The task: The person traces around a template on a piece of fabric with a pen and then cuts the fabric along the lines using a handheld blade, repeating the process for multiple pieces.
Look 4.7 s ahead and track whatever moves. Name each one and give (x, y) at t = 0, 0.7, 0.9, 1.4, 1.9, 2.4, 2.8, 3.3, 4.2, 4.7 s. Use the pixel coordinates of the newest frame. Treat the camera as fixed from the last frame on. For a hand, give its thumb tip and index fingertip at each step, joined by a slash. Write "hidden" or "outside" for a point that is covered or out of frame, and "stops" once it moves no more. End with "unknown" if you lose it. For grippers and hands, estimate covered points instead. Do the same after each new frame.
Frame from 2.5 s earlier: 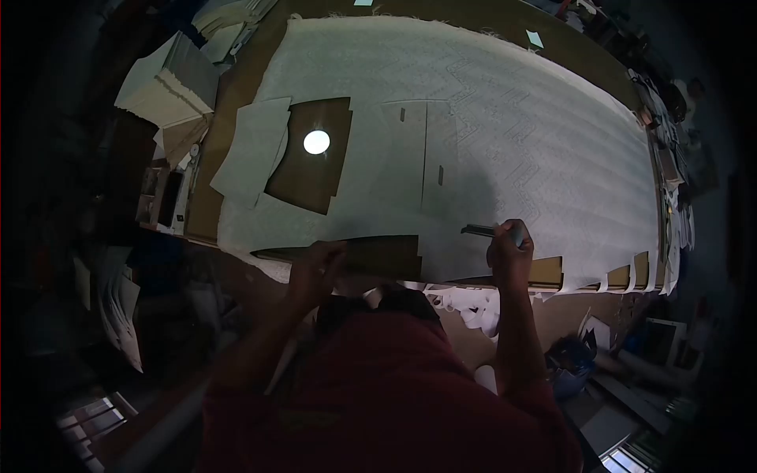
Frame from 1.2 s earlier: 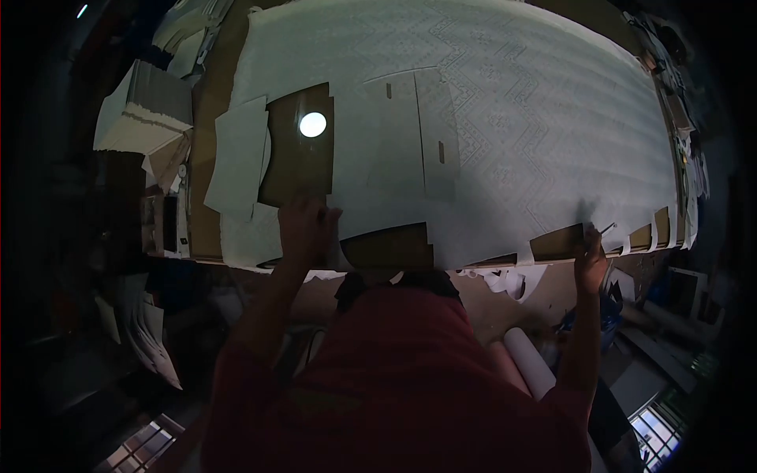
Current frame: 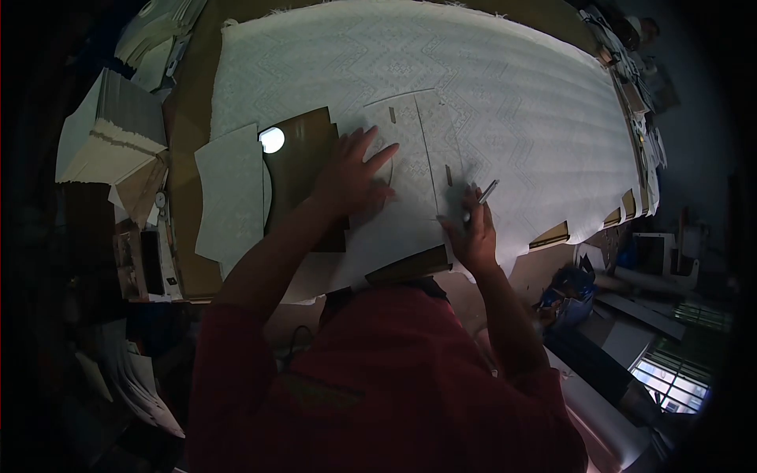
grey handheld knife: (481, 200) (464, 189) (465, 188) (463, 187) (464, 187) (461, 187) stops
clear plastic template: (412, 156) (392, 150) stops
left hand: (389, 187)/(390, 146) (381, 173)/(379, 131) stops
right hand: (449, 220)/(465, 198) (437, 212)/(448, 191) (436, 214)/(446, 193) (433, 214)/(444, 195) (432, 214)/(444, 193) (432, 213)/(443, 194) stops

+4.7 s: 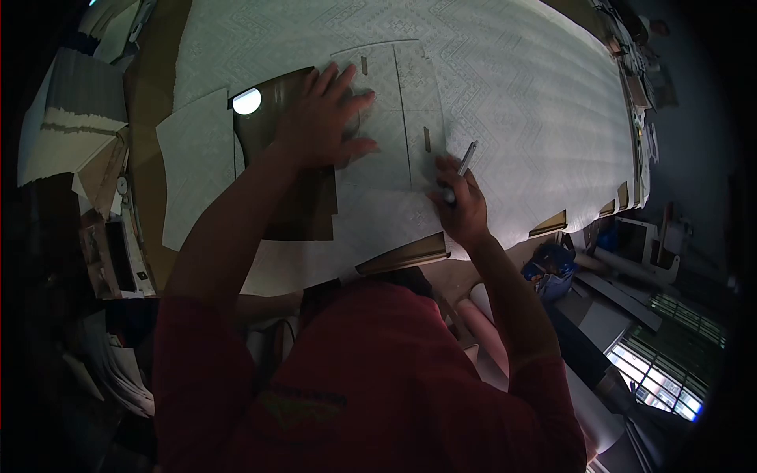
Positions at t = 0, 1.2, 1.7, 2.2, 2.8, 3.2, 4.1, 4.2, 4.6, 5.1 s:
grey handheld knife: (464, 167) (461, 166) (462, 168) (461, 168) (481, 207) (466, 216) (476, 196) (473, 197) (469, 199) (360, 192)
left hand: (371, 146)/(370, 95) (371, 146)/(370, 96) (385, 136)/(376, 110) (383, 169)/(409, 87) stops
right hand: (431, 194)/(442, 179) (431, 194)/(440, 178) (431, 194)/(441, 178) (430, 195)/(441, 179) (468, 216)/(471, 203) (463, 221)/(462, 212) (469, 204)/(471, 195) (467, 205)/(468, 197) (464, 205)/(464, 199) (364, 198)/(360, 190)

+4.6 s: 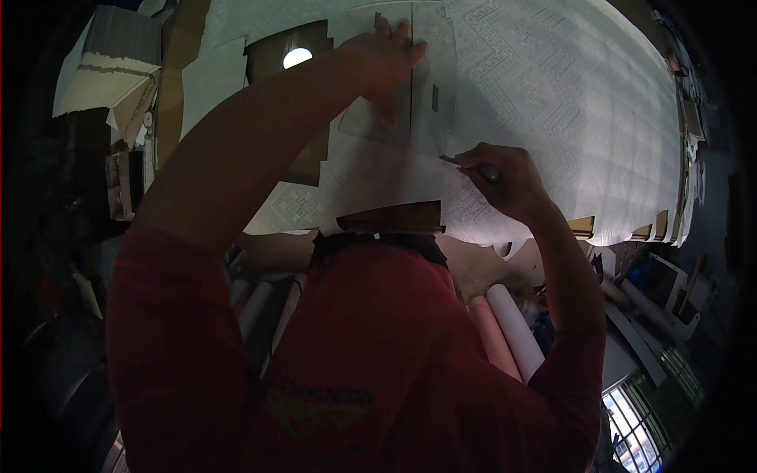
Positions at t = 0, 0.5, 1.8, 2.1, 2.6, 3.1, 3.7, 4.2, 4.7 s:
grey handheld knife: (471, 166) (349, 138) (460, 174) (462, 164) (494, 144) (489, 133) (484, 151) (475, 143) (475, 37)
right hand: (465, 172)/(463, 164) (352, 144)/(350, 136) (450, 173)/(458, 173) (454, 163)/(464, 161) (486, 150)/(488, 142) (485, 143)/(484, 135) (475, 148)/(483, 146) (469, 136)/(479, 137) (466, 37)/(473, 34)

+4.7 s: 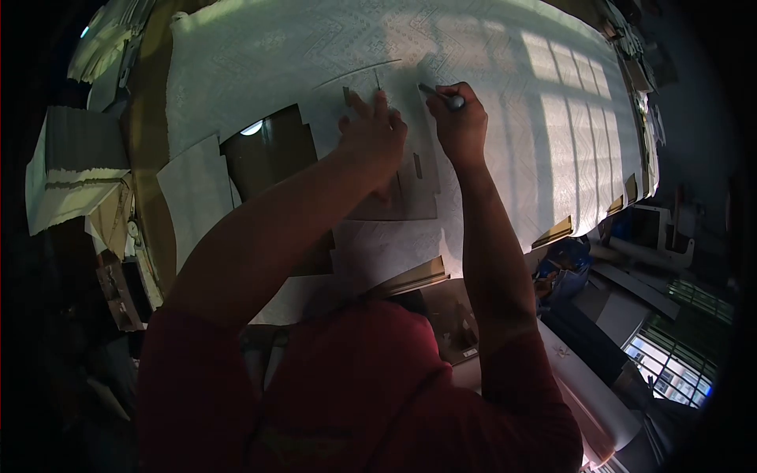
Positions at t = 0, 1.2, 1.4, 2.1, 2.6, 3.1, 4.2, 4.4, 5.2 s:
grey handheld knife: (441, 96) (442, 79) (435, 90) (425, 66) (391, 44) (320, 68) (354, 252) (350, 246) (344, 213)
left hand: (380, 198)/(389, 113) (379, 194)/(392, 115) (380, 191)/(390, 113) (380, 199)/(392, 116) (379, 194)/(392, 115) (382, 198)/(389, 116) (366, 194)/(400, 115) (358, 193)/(403, 118) (356, 187)/(404, 121)
right hand: (433, 98)/(439, 93) (434, 87)/(434, 80) (424, 91)/(432, 84) (416, 65)/(424, 62) (390, 54)/(387, 48) (325, 79)/(319, 73) (346, 252)/(353, 245) (339, 242)/(350, 238) (338, 201)/(346, 201)

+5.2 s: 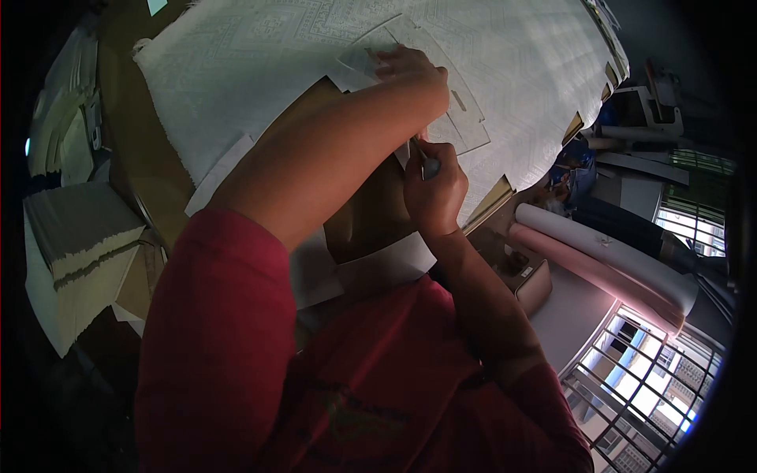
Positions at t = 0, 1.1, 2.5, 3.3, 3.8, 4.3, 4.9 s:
grey handheld knife: (425, 158) (386, 75) (521, 108) (544, 89) stops
clear plastic template: (420, 90) (429, 97) (491, 96) (518, 77) (505, 76) stops
white cut fabric panel: hidden hidden (443, 106) (395, 94) (289, 139) stops
white cut fabric panel: (219, 175) (219, 175) (219, 175) (219, 175) (219, 175) (300, 232) (255, 234)
left hand: (411, 138)/(426, 66) (388, 80)/(373, 57) (488, 153)/(480, 110) (409, 94)/(377, 121) (283, 151)/(272, 175) (250, 218)/(219, 200) (285, 197)/(246, 207)
right hand: (414, 150)/(423, 146) (381, 78)/(383, 66) (508, 136)/(513, 114) (532, 117)/(537, 95) (531, 112)/(537, 96) stops

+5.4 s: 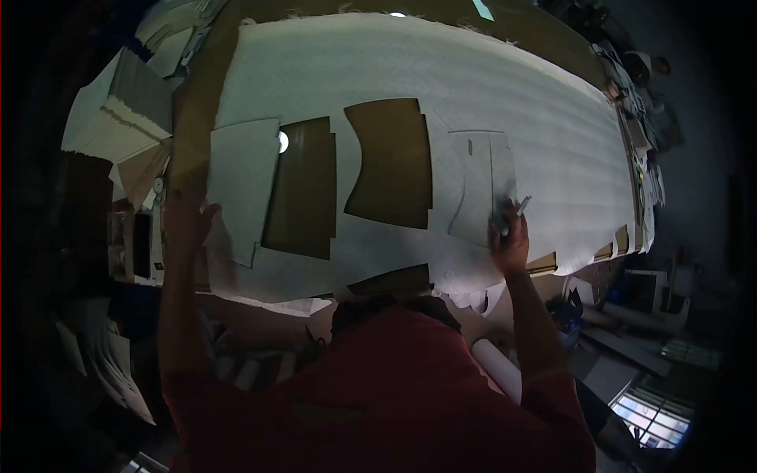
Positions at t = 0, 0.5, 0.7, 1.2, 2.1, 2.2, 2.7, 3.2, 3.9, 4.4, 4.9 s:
grey handheld knife: (518, 213) (540, 220) (544, 227) (520, 227) (523, 230) (523, 230) (524, 230) (524, 229) (521, 232) stops
left hand: (212, 207)/(190, 188) (448, 211)/(448, 180) (469, 197)/(473, 164) (458, 207)/(460, 169) (459, 212)/(465, 167) stops
right hand: (495, 228)/(505, 213) (524, 228)/(531, 219) (529, 240)/(537, 228) (496, 253)/(511, 232) (496, 253)/(514, 232) (496, 253)/(514, 232) (496, 252)/(513, 232) (496, 252)/(513, 232) (497, 252)/(510, 237) stops

